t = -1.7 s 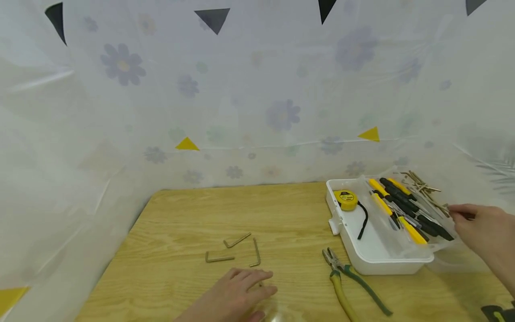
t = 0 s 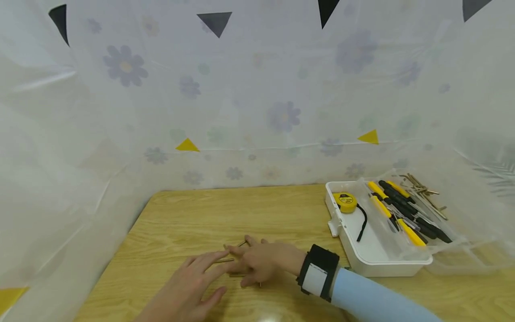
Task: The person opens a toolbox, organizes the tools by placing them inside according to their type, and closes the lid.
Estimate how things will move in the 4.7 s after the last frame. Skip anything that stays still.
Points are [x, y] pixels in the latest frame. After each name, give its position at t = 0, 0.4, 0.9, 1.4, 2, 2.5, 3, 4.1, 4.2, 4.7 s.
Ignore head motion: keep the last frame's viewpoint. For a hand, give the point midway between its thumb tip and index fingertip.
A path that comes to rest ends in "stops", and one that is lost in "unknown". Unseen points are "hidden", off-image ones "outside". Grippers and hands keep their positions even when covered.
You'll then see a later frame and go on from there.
brass hex key: hidden hidden hidden [285, 251] [296, 243] [334, 219] [414, 196] [440, 208] [437, 210] [442, 211]
brass hex key: [240, 244] [253, 258] [278, 264] [300, 268] stops
brass hex key: [243, 276] [258, 272] [274, 268] [280, 267] stops
left hand: [234, 279] [233, 278] [225, 268] [228, 271] [231, 274] [245, 281] [268, 296] [263, 300] [258, 297] [221, 276]
right hand: [234, 277] [261, 269] [279, 268] [283, 259] [300, 243] [344, 228] [427, 206] [456, 213] [450, 212] [361, 223]

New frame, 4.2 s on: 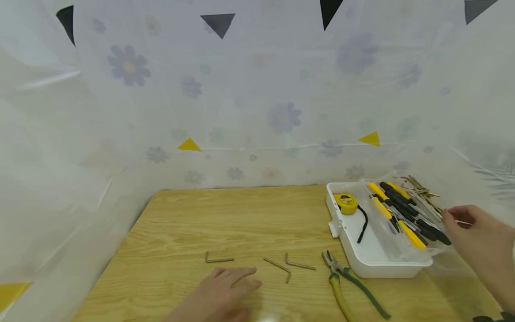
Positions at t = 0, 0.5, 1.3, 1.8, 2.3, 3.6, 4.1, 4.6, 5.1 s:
brass hex key: [218, 260] [218, 260] [218, 260] [219, 259] [259, 272] [317, 217] [412, 202] [441, 208] [435, 207]
left hand: [257, 296] [221, 274] [218, 276] [218, 277] [220, 278] [233, 279] [256, 291] [257, 293] [251, 288]
right hand: [451, 214] [360, 223] [244, 274] [238, 273] [279, 274] [335, 233] [425, 217] [462, 223] [451, 212]

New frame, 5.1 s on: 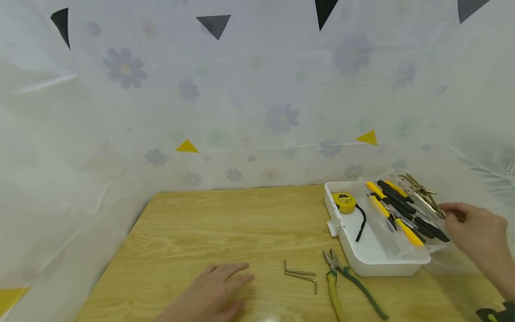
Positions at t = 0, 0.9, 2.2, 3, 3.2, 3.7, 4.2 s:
brass hex key: [299, 272] [299, 272] [294, 279] [312, 249] [343, 229] [420, 220] [448, 210]
left hand: [251, 289] [219, 271] [219, 275] [225, 277] [235, 282] [257, 299] [264, 306]
right hand: [448, 210] [317, 273] [311, 287] [331, 264] [361, 249] [439, 226] [468, 226]

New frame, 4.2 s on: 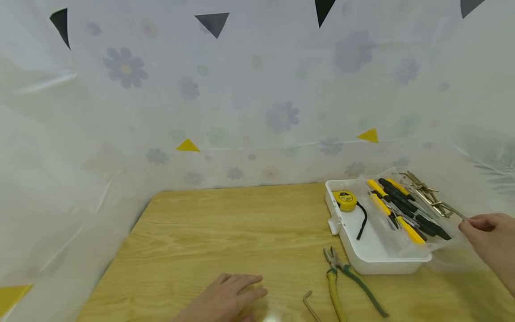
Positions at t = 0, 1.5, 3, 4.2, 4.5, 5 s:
brass hex key: [450, 208] [436, 204] hidden hidden hidden hidden
brass hex key: [310, 307] [310, 307] [314, 276] [430, 204] [446, 203] [433, 199]
left hand: [264, 304] [222, 274] [224, 278] [265, 303] [264, 303] [261, 300]
right hand: [470, 224] [325, 314] [336, 294] [453, 222] [464, 220] [445, 204]

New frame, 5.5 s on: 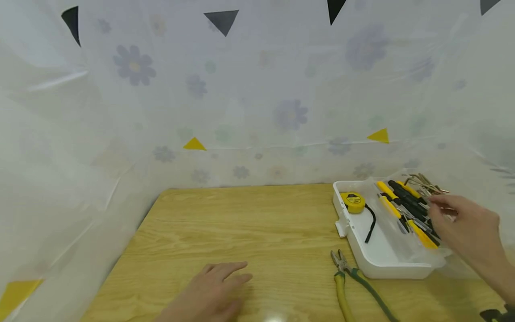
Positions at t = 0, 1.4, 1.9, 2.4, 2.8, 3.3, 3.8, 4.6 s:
green and yellow pliers: [351, 282] [353, 295] [350, 291] [370, 255] [426, 231] [474, 206] [480, 206] hidden
left hand: [249, 289] [232, 282] [230, 282] [248, 282] [273, 294] [291, 318] stops
right hand: [432, 204] [355, 315] [360, 316] [377, 282] [428, 250] [479, 215] [488, 209] unknown

